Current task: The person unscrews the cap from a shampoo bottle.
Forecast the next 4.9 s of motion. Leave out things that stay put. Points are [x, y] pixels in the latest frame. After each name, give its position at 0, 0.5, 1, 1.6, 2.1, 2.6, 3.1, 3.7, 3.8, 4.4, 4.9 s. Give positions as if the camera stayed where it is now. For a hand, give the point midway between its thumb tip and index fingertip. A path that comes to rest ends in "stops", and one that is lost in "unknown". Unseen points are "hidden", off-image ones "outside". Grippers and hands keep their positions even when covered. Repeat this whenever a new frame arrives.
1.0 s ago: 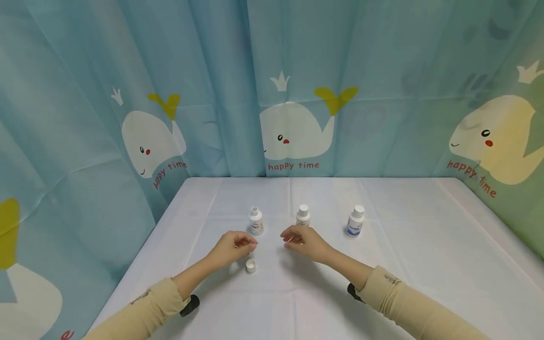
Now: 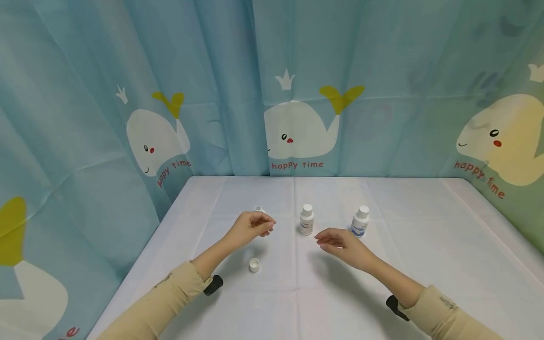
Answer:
left hand: [274, 225] [287, 212] [298, 203] [307, 202] [310, 204] [313, 206] [313, 209] [313, 207] [313, 207] [312, 208] [312, 203]
right hand: [319, 244] [324, 240] [324, 238] [321, 230] [316, 222] [310, 219] [305, 222] [305, 222] [306, 222] [308, 226] [310, 225]

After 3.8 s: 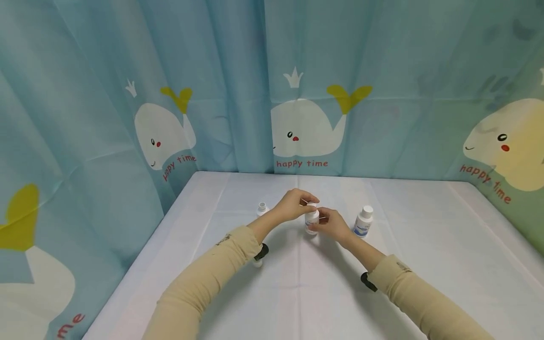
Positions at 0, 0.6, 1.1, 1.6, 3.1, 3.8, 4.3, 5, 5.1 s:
white bottle with pale label: [312, 221] [315, 222] [317, 220] [321, 233] [320, 229] stops
right hand: [310, 220] [312, 224] [315, 223] [315, 234] [315, 228] [314, 223] stops

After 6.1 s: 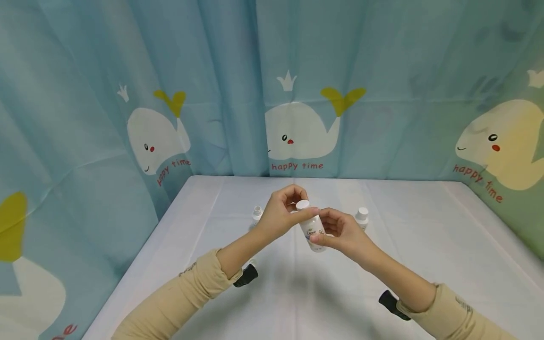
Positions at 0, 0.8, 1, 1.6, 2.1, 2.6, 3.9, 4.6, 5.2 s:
white bottle with pale label: [312, 230] [315, 229] [316, 229] [315, 230] [319, 229] [317, 231] [317, 229] [322, 226] [323, 225]
left hand: [311, 208] [311, 207] [311, 206] [315, 210] [314, 205] [311, 210] [302, 202] [305, 208] [300, 216]
right hand: [309, 229] [311, 229] [312, 228] [312, 230] [315, 229] [314, 231] [314, 229] [318, 225] [321, 226]

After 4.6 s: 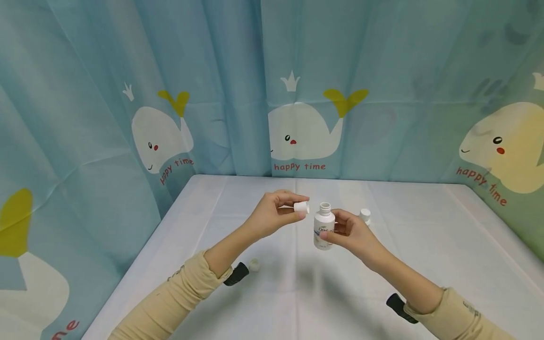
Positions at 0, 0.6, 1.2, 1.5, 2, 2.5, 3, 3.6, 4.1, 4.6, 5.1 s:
white bottle with pale label: [324, 227] [325, 226] [325, 227] [324, 227] [326, 229] [324, 230] [317, 229] [312, 225] [308, 222] stops
white screw cap: [301, 208] [300, 214] [298, 229] [298, 236] [301, 245] [305, 254] [308, 259] [309, 262] [310, 264] stops
left hand: [307, 208] [302, 216] [303, 233] [302, 240] [305, 248] [309, 256] [312, 263] [312, 266] stops
right hand: [320, 226] [323, 226] [322, 228] [322, 227] [324, 230] [322, 230] [315, 231] [310, 224] [307, 222] stops

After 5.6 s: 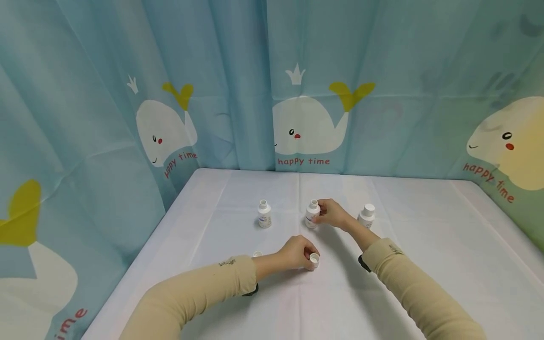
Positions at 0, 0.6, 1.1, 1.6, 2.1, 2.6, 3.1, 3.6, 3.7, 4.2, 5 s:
left hand: [316, 265] [316, 266] [316, 266] [316, 267] [319, 261] [320, 243] [327, 235] [331, 229] [332, 228] [339, 223] [350, 209]
right hand: [311, 216] [311, 217] [311, 217] [314, 218] [320, 221] [325, 225] [330, 233] [336, 238] [337, 239] [351, 243] [368, 243]

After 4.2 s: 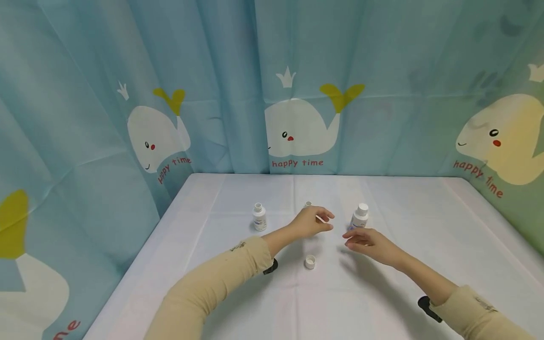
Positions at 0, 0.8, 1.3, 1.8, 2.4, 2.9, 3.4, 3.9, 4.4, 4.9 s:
left hand: [334, 223] [344, 210] [356, 206] [362, 205] [368, 207] [366, 210] [365, 211] [364, 211] [362, 208] [357, 204]
right hand: [345, 243] [362, 243] [367, 234] [370, 227] [365, 225] [360, 224] [357, 228] [356, 228] [356, 226] [353, 222]

